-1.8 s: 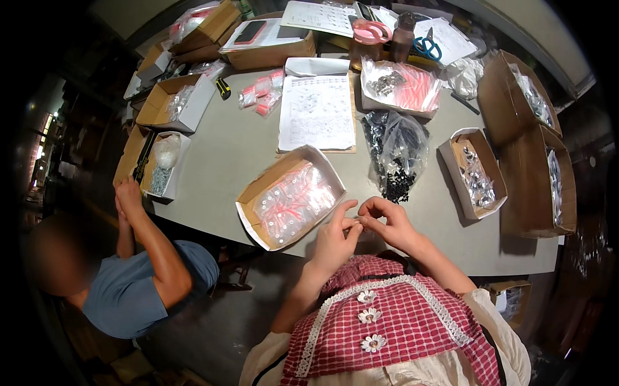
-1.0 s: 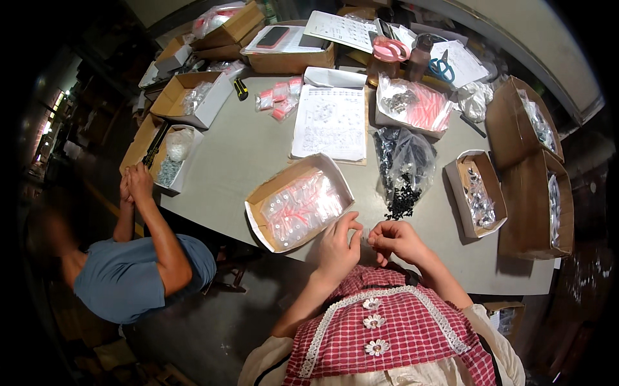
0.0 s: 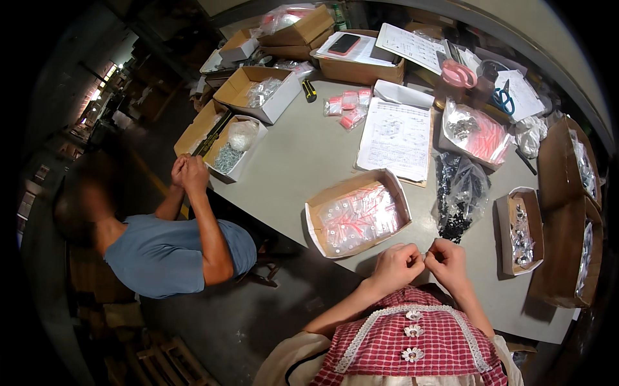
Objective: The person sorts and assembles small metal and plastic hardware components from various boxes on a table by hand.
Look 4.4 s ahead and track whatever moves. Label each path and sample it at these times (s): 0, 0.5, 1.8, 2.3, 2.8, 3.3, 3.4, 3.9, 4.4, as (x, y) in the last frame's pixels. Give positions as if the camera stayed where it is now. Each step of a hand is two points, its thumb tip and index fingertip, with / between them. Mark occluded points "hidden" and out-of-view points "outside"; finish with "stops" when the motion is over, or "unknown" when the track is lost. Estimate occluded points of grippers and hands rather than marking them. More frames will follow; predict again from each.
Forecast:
left hand: (419, 261)/(413, 259) (421, 261)/(422, 250) (430, 255)/(427, 253) (420, 242)/(423, 239) (418, 259)/(422, 239) (419, 259)/(415, 255) (422, 255)/(413, 255) stops
right hand: (427, 257)/(433, 258) (430, 257)/(434, 241) (429, 260)/(436, 252) (436, 254)/(439, 244) (434, 259)/(435, 254) (422, 264)/(423, 262) (432, 254)/(434, 251) (449, 232)/(460, 217) (465, 232)/(465, 229)

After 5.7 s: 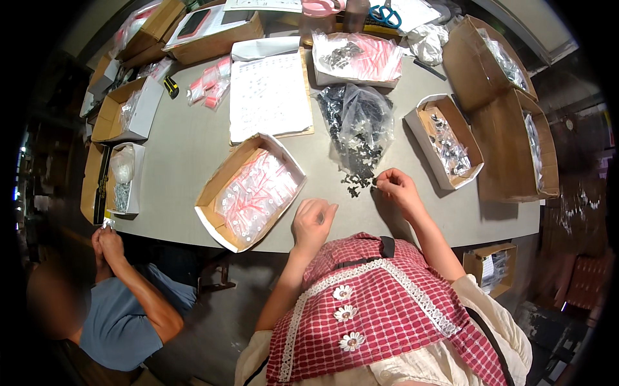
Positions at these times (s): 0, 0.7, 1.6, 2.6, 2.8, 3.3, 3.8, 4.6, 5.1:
small clear zip bag: (321, 216) (320, 217) (342, 196) (346, 205) (353, 220) (349, 201) (343, 217) (405, 150) hidden
left hand: (334, 207)/(327, 210) (334, 206)/(327, 210) (351, 196)/(355, 181) (359, 208)/(359, 195) (365, 226)/(366, 211) (346, 201)/(346, 194) (339, 207)/(337, 209) (309, 183)/(306, 181) (270, 178)/(268, 179)
right hand: (379, 184)/(379, 181) (377, 184)/(374, 183) (367, 170)/(344, 174) (363, 204)/(351, 197) (361, 219)/(350, 217) (354, 201)/(355, 189) (348, 209)/(347, 207) (408, 160)/(404, 164) (369, 181)/(365, 173)

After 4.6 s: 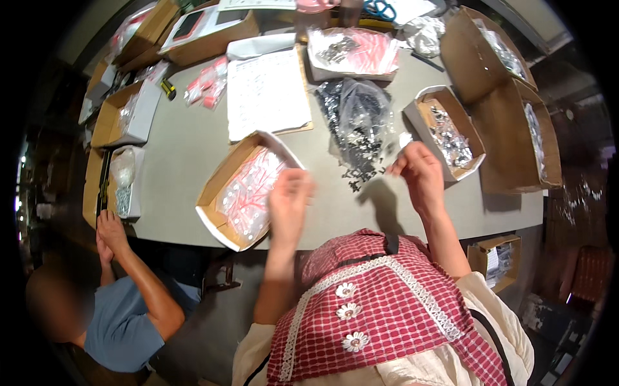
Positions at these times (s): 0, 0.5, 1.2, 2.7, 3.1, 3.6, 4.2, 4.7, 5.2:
small clear zip bag: hidden (269, 174) (319, 198) (338, 202) (339, 203) (345, 202) stops
left hand: (308, 179)/(305, 177) (269, 176)/(268, 177) (311, 197)/(303, 176) (339, 211)/(333, 196) (347, 206)/(339, 193) (354, 208)/(346, 195) (353, 207)/(344, 194) (355, 207)/(347, 195) (348, 208)/(347, 193)
right hand: (407, 152)/(403, 157) (369, 175)/(365, 167) (327, 198)/(324, 197) (357, 192)/(358, 181) (383, 178)/(381, 172) (373, 186)/(365, 176) (381, 176)/(382, 170) (377, 182)/(378, 175) (359, 205)/(357, 196)

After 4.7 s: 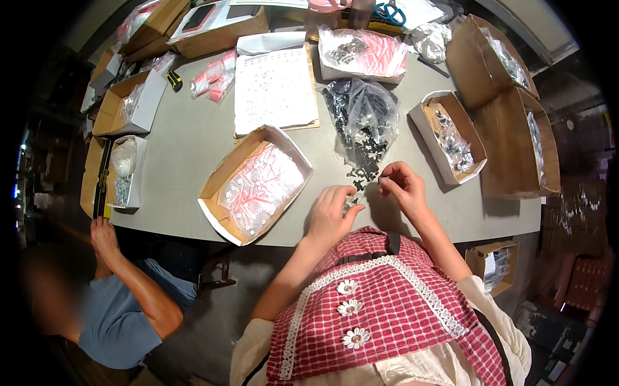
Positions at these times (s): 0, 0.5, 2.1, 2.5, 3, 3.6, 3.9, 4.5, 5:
small clear zip bag: hidden hidden hidden hidden hidden (267, 164) (291, 169) (335, 188) (335, 187)
left hand: (360, 205)/(353, 193) (353, 206)/(353, 191) (356, 193)/(355, 194) (287, 170)/(270, 156) (269, 162)/(261, 147) (266, 170)/(258, 154) (280, 168)/(282, 150) (325, 184)/(317, 169) (318, 178)/(308, 166)
right hand: (382, 182)/(384, 176) (365, 203)/(363, 195) (369, 199)/(373, 206) (432, 164)/(430, 158) (377, 174)/(380, 156) (339, 187)/(340, 159) (318, 190)/(316, 164) (340, 191)/(339, 181) (342, 183)/(348, 187)

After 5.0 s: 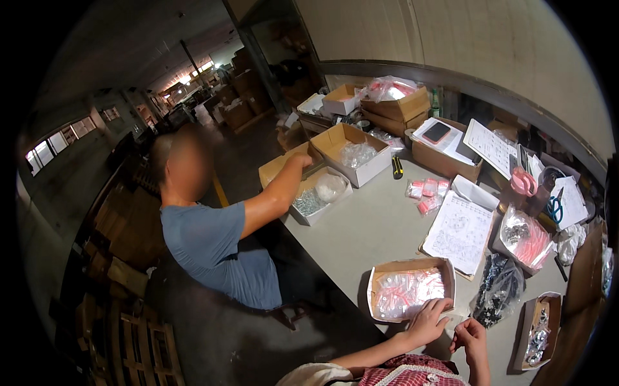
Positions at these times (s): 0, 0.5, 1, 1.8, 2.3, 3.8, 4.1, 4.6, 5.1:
small clear zip bag: (453, 326) (456, 339) (452, 338) (455, 333) (454, 336) (451, 342) (447, 348) (459, 341) (459, 342)
left hand: (449, 313)/(450, 302) (457, 336)/(447, 336) (451, 336)/(446, 339) (454, 332)/(451, 332) (453, 332)/(451, 333) (450, 340)/(445, 341) (447, 345)/(441, 345) (452, 350)/(462, 332) (456, 349)/(455, 343)
right hand: (459, 326)/(459, 331) (452, 340)/(456, 347) (449, 344)/(455, 344) (455, 338)/(458, 336) (455, 340)/(458, 336) (451, 344)/(452, 344) (451, 348)/(453, 348) (461, 343)/(465, 340) (456, 352)/(463, 346)

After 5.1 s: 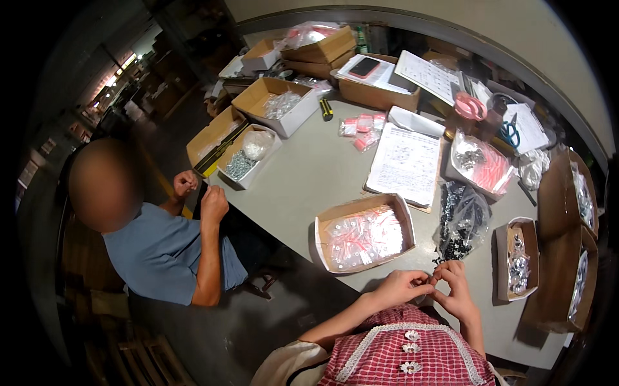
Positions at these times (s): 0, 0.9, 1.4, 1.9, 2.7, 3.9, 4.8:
small clear zip bag: (431, 281) (425, 275) (425, 276) (401, 276) stops
few small black screws: hidden hidden hidden hidden (450, 268) (456, 280) (452, 281)
left hand: (430, 289)/(428, 282) (418, 269)/(420, 266) (415, 284)/(424, 273) (414, 280)/(404, 279) (412, 278)/(404, 278) stops
right hand: (431, 292)/(437, 285) (433, 280)/(437, 277) (427, 288)/(425, 284) (442, 283)/(446, 272) (464, 266)/(454, 264) (471, 266)/(454, 269) (462, 273)/(452, 268)

